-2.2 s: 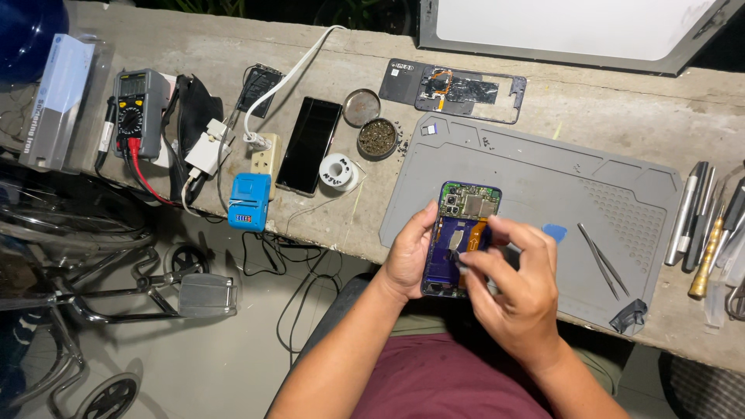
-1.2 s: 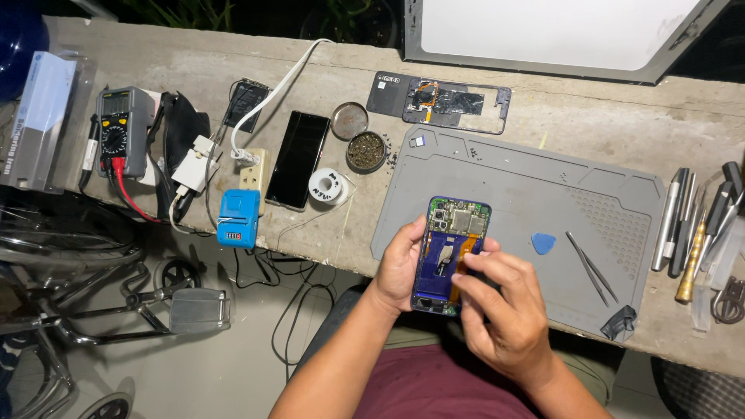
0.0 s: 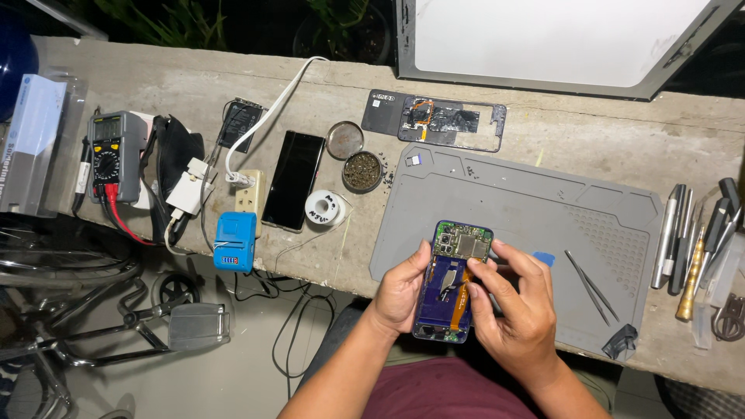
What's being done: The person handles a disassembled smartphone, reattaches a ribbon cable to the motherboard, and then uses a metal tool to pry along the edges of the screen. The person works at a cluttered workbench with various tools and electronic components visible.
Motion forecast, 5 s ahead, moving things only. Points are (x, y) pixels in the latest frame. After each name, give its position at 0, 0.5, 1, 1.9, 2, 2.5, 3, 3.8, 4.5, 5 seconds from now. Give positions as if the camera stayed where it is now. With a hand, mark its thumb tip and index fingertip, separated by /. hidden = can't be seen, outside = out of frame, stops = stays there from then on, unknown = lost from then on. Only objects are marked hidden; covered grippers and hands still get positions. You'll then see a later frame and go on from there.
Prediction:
blue smartphone with cracked screen and open back: (452, 282) (452, 276) (486, 290) (480, 289) (479, 288) (475, 285) (473, 282) (474, 280) (476, 281) (462, 256)
left hand: (430, 242)/(479, 254) (427, 237)/(480, 251) (497, 291)/(475, 220) (485, 280)/(461, 217) (485, 281)/(461, 217) (482, 284)/(464, 219) (479, 275)/(461, 214) (480, 271)/(460, 212) (480, 271)/(461, 213) (463, 244)/(440, 201)
right hand: (476, 281)/(473, 264) (476, 280)/(473, 265) (505, 297)/(506, 269) (509, 295)/(505, 273) (507, 295)/(503, 274) (503, 293)/(498, 276) (500, 293)/(497, 271) (501, 298)/(499, 268) (503, 293)/(501, 273) (509, 292)/(496, 271)

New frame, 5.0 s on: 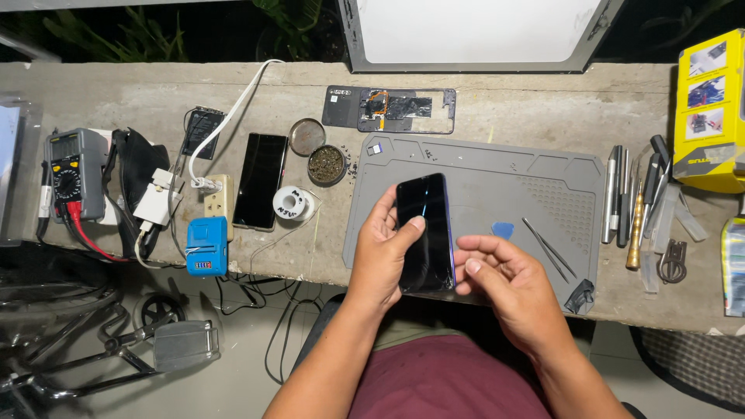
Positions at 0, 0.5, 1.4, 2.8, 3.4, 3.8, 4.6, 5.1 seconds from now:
blue smartphone with cracked screen and open back: (425, 234) (422, 230) (422, 232) (379, 219) (401, 233) (398, 232) (409, 233) (411, 235)
left hand: (423, 220)/(401, 185) (418, 217)/(390, 181) (419, 217)/(390, 180) (369, 210)/(342, 166) (393, 220)/(373, 178) (390, 219)/(368, 177) (404, 218)/(383, 175) (405, 217)/(387, 175)
right hand: (469, 261)/(457, 243) (458, 281)/(452, 256) (455, 281)/(453, 259) (443, 260)/(445, 238) (448, 254)/(470, 206) (455, 268)/(464, 212) (443, 296)/(441, 250) (462, 271)/(480, 217)

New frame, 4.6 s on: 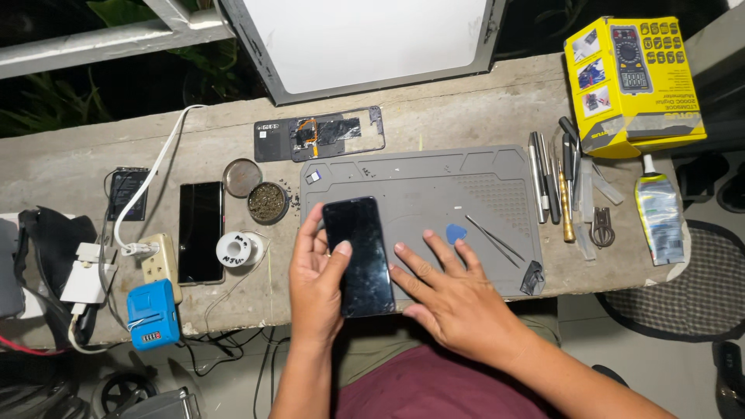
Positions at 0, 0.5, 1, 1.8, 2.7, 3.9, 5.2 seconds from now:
blue smartphone with cracked screen and open back: (359, 256) (362, 257) (407, 255) (407, 254) (400, 253) (401, 254) (412, 244)
black pen-shaped metal pry tool: (540, 171) (540, 171) (540, 171) (540, 171) (537, 156) (550, 133) (493, 240)
left hand: (349, 243)/(322, 204) (350, 242)/(326, 203) (402, 243)/(380, 200) (402, 241)/(382, 207) (384, 236)/(376, 215) (383, 235)/(373, 214) (406, 225)/(406, 204)
right hand: (406, 310)/(394, 266) (418, 282)/(424, 226) (512, 234)/(511, 226) (567, 208)/(561, 200) (547, 179)/(551, 179) (557, 153)/(562, 154) (467, 231)/(459, 218)

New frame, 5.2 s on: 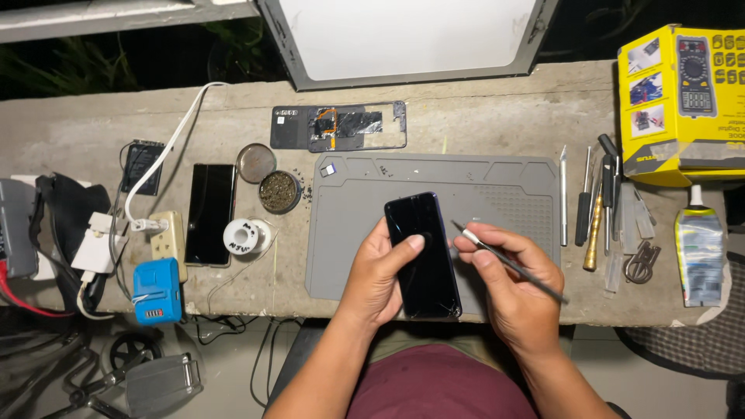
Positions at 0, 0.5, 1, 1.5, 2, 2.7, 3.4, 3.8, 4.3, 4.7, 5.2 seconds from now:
black pen-shaped metal pry tool: (510, 263) (503, 289) (484, 288) (483, 288) (487, 285) (495, 284) (502, 287) (503, 286) (495, 287) (492, 288) (496, 303)
left hand: (418, 236)/(421, 212) (430, 247)/(419, 220) (425, 246)/(409, 228) (427, 246)/(408, 227) (430, 246)/(411, 225) (432, 247)/(413, 222) (430, 249)/(414, 226) (430, 249)/(412, 226) (433, 248)/(414, 228) (429, 244)/(414, 229) (428, 245)/(416, 235)
right hand: (483, 252)/(476, 236) (472, 264)/(474, 251) (455, 259)/(453, 255) (453, 258)/(452, 254) (455, 256)/(453, 252) (460, 256)/(456, 252) (457, 259)/(459, 251) (459, 258)/(459, 252) (460, 254)/(461, 250) (463, 258)/(462, 256) (468, 273)/(467, 269)

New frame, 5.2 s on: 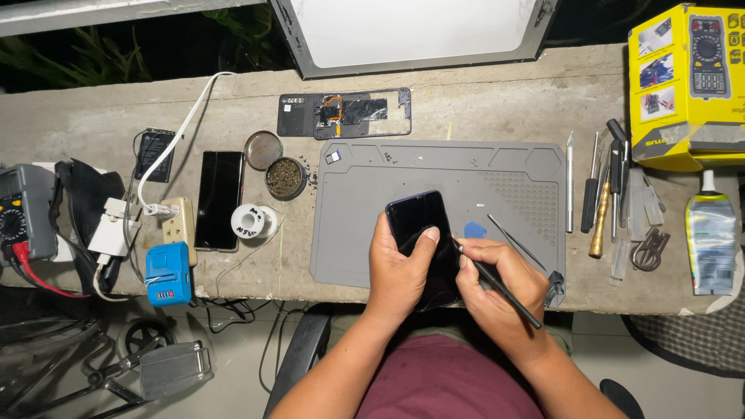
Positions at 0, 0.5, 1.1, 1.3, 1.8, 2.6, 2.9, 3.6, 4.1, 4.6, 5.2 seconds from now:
black pen-shaped metal pry tool: (496, 283) (499, 295) (525, 282) (511, 256) (503, 245) (499, 250) (497, 256) (493, 272) (494, 280) (494, 290) (498, 307)
left hand: (430, 228)/(419, 219) (435, 228)/(423, 219) (436, 227)/(421, 214) (444, 232)/(429, 214) (438, 231)/(423, 212) (443, 234)/(429, 219) stops
right hand: (469, 255)/(468, 252) (475, 266)/(471, 264) (483, 252)/(486, 241) (473, 228)/(478, 224) (465, 215)/(470, 212) (466, 218)/(469, 217) (468, 227)/(471, 225) (474, 241)/(472, 241) (474, 248)/(472, 248) (475, 263)/(473, 261) (476, 279)/(474, 278)

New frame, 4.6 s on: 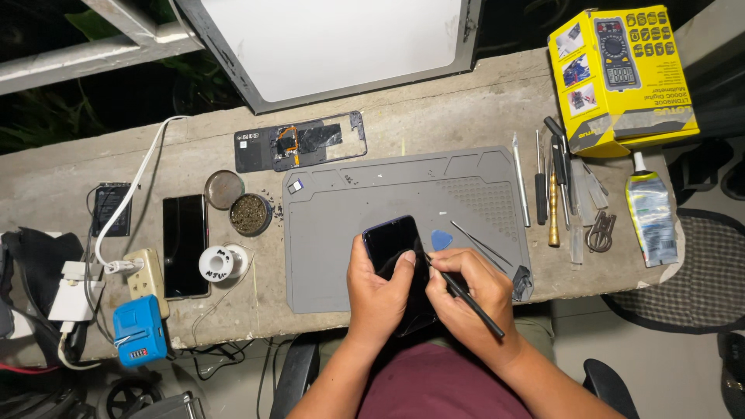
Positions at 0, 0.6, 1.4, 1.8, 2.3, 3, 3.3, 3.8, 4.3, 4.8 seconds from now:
black pen-shaped metal pry tool: (463, 294) (470, 310) (476, 284) (466, 265) (463, 263) (464, 268) (470, 264) (472, 261) (474, 267) (484, 310)
left hand: (407, 252)/(393, 245) (406, 252)/(393, 245) (409, 251)/(392, 238) (411, 252)/(391, 232) (410, 253)/(391, 233) (412, 256)/(393, 233) (405, 254)/(387, 233) (405, 256)/(386, 236) (405, 254)/(385, 236) (394, 245)/(377, 231)
right hand: (442, 270)/(439, 270) (445, 286)/(443, 286) (444, 258)/(445, 258) (432, 239)/(436, 236) (432, 238)/(434, 235) (432, 245)/(431, 245) (432, 245)/(432, 241) (429, 243)/(433, 239) (431, 246)/(435, 242) (444, 283)/(446, 282)

